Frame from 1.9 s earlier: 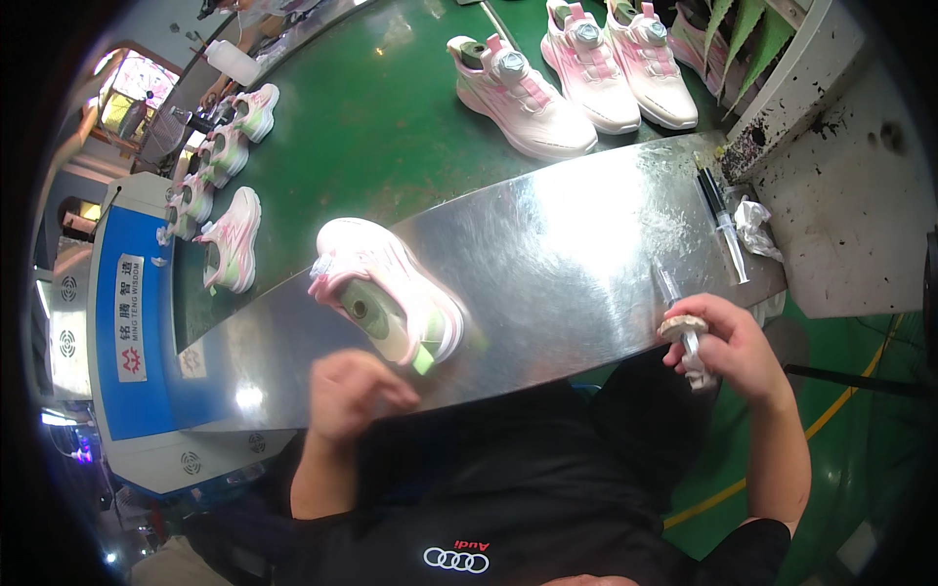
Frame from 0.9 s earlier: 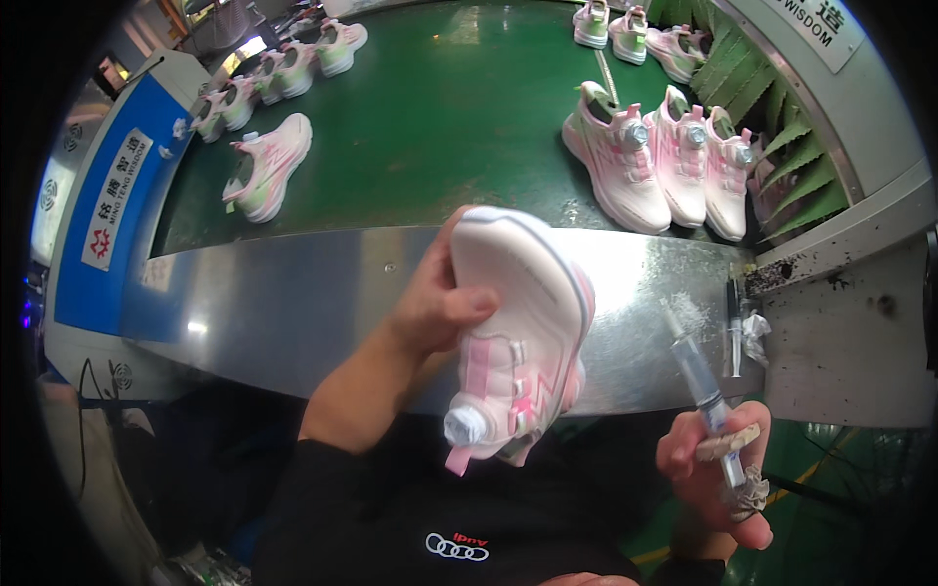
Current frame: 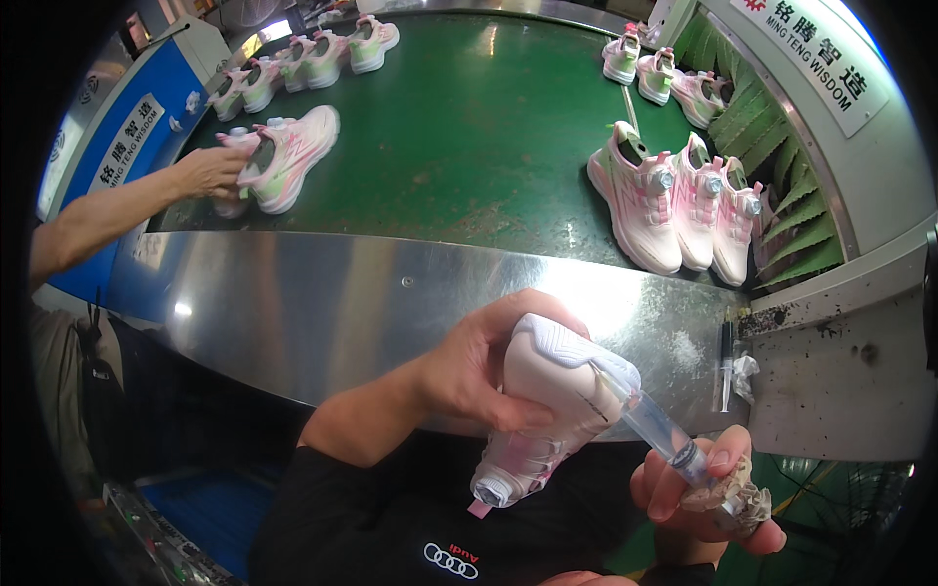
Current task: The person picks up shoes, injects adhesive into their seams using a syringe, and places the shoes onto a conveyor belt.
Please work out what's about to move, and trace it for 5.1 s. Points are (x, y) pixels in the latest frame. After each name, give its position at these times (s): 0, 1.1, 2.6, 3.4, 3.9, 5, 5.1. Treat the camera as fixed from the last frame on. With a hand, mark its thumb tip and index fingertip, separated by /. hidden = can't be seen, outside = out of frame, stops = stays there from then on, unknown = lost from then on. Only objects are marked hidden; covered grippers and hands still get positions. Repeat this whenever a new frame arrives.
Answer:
clear syringe with wrapped plunger: (674, 444) (642, 428) (594, 473) (563, 447) (574, 464) (663, 545) (661, 543)
pink and white sneaker: (550, 407) (516, 354) (480, 339) (447, 372) (486, 389) (537, 398) (540, 396)
left hand: (538, 429)/(576, 330) (502, 313)/(525, 250) (476, 229)/(508, 241) (353, 376)/(359, 352) (419, 479)/(440, 427) (583, 472)/(604, 444) (589, 467)/(608, 440)
right hand: (782, 541)/(715, 460) (708, 535)/(660, 434) (622, 561)/(603, 482) (563, 543)/(565, 458) (573, 564)/(575, 475) outside/(664, 566) outside/(659, 565)

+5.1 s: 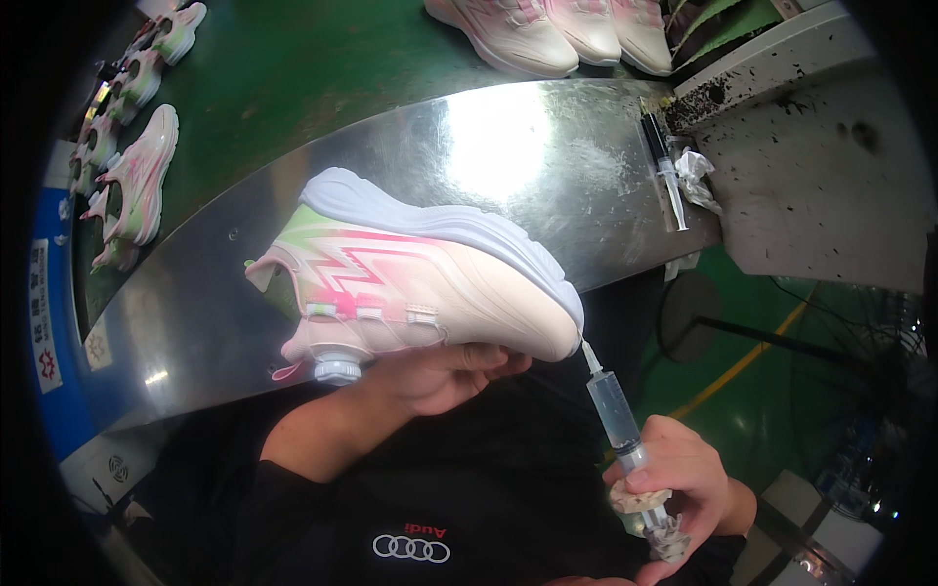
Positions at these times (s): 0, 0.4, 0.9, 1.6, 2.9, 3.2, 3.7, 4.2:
clear syringe with wrapped plunger: (627, 442) (593, 428) (576, 415) (576, 410) (570, 232) (549, 224) (545, 208) (548, 240)
pink and white sneaker: (418, 278) (431, 258) (429, 246) (435, 237) (448, 17) stops
pink and white sneaker: (144, 176) (144, 176) (144, 176) (144, 176) (144, 176) (147, 161) (160, 148) (241, 237)
left hand: (496, 352)/(515, 307) (503, 327)/(521, 295) (502, 316)/(541, 287) (512, 310)/(540, 278) (140, 239)/(133, 236) (146, 212)/(116, 214) (157, 164)/(146, 155) (224, 321)/(172, 268)
right hand: (630, 585)/(623, 484) (558, 530)/(570, 468) (541, 494)/(552, 451) (541, 486)/(554, 444) (518, 312)/(568, 224) (497, 301)/(544, 219) (505, 289)/(543, 217) (509, 303)/(550, 213)

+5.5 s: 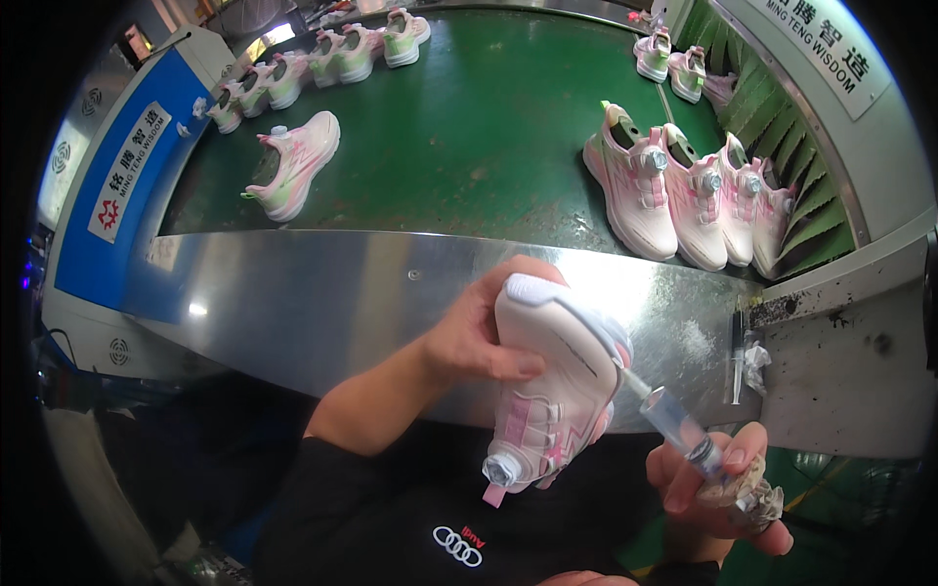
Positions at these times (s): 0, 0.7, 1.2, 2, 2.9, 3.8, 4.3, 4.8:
clear syringe with wrapped plunger: (693, 442) (661, 448) (665, 445) (631, 445) (619, 477) (589, 443) (586, 467) (599, 522)
pink and white sneaker: (554, 378) (547, 396) (543, 382) (540, 338) (539, 340) (478, 353) (513, 394) (534, 404)
left hand: (531, 373)/(559, 286) (538, 423)/(573, 327) (525, 386)/(552, 291) (492, 284)/(530, 250) (485, 230)/(528, 240) (374, 324)/(384, 308) (410, 451)/(427, 406) (481, 500)/(519, 452)
right hand: (789, 542)/(732, 459) (763, 560)/(702, 469) (734, 569)/(694, 462) (681, 557)/(647, 453) (654, 570)/(630, 486) (586, 538)/(592, 455) (581, 560)/(588, 476) outside/(603, 530)

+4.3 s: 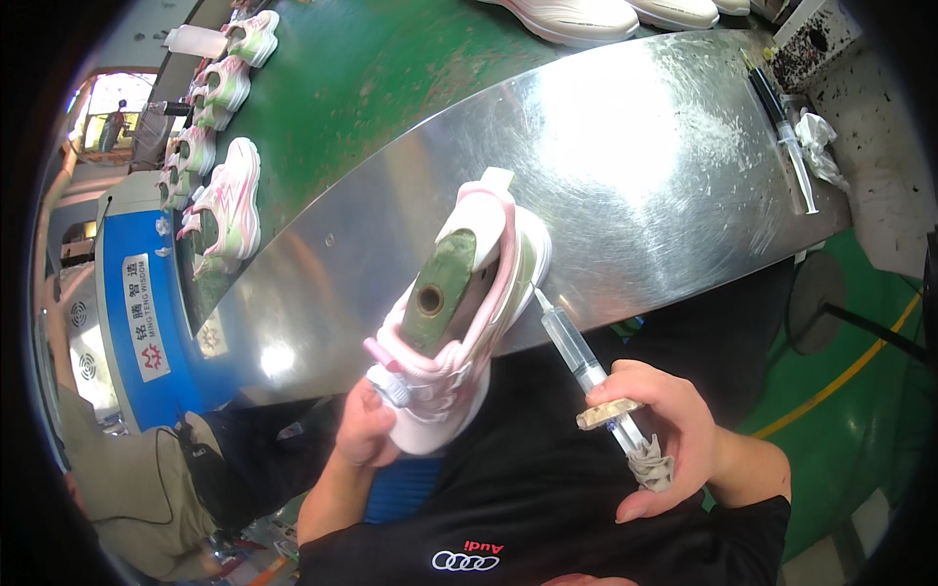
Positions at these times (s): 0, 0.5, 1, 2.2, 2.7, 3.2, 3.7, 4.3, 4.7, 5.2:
clear syringe with wrapped plunger: (592, 381) (619, 468) (720, 517) (692, 456) (764, 428) (689, 195) (680, 199) (694, 189) (683, 193) (748, 203)
pink and white sneaker: (462, 311) (469, 321) (522, 309) (533, 266) (511, 297) (390, 203) outside outside stops
pink and white sneaker: (230, 201) (230, 201) (230, 201) (230, 201) (230, 201) (230, 201) (230, 201) (241, 189) (265, 195) (388, 212)
left hand: (391, 415)/(418, 350) (490, 444)/(535, 365) (594, 405)/(633, 335) (636, 348)/(676, 298) (587, 386)/(633, 332) (394, 308)/(416, 236) (506, 32)/(502, 41) (250, 223)/(238, 214) (253, 225)/(226, 203) (307, 238)/(299, 204)
right hand: (610, 516)/(592, 398) outside/(612, 490) outside/(707, 567) (636, 521)/(655, 492) (665, 496)/(723, 467) (656, 270)/(683, 193) (647, 253)/(679, 177) (643, 260)/(685, 182) (641, 255)/(682, 181) (722, 288)/(746, 184)

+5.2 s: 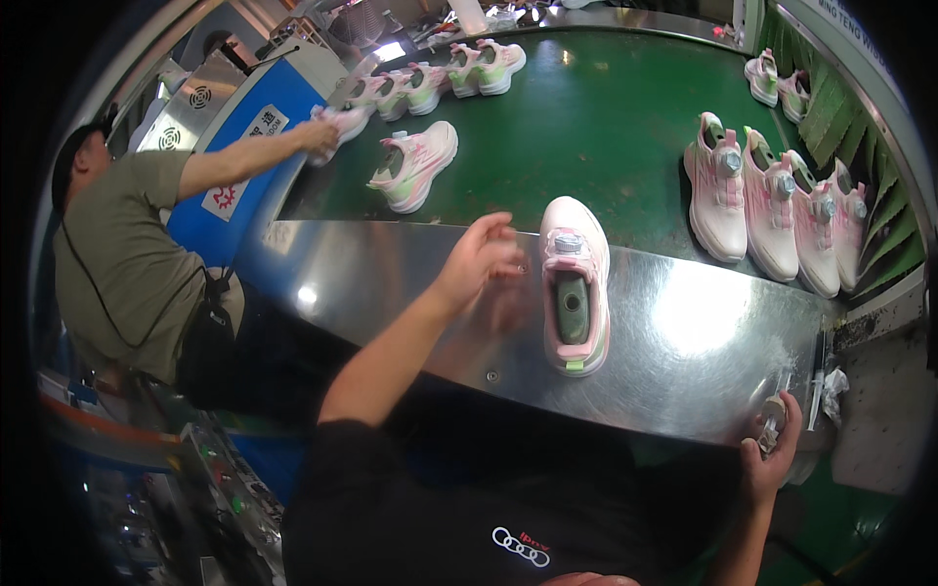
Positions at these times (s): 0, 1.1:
clear syringe with wrapped plunger: (777, 403) (740, 426)
pink and white sneaker: (575, 286) (623, 375)
left hand: (512, 256)/(512, 226) (603, 364)/(635, 285)
right hand: (744, 440)/(780, 394) (819, 556)/(771, 445)

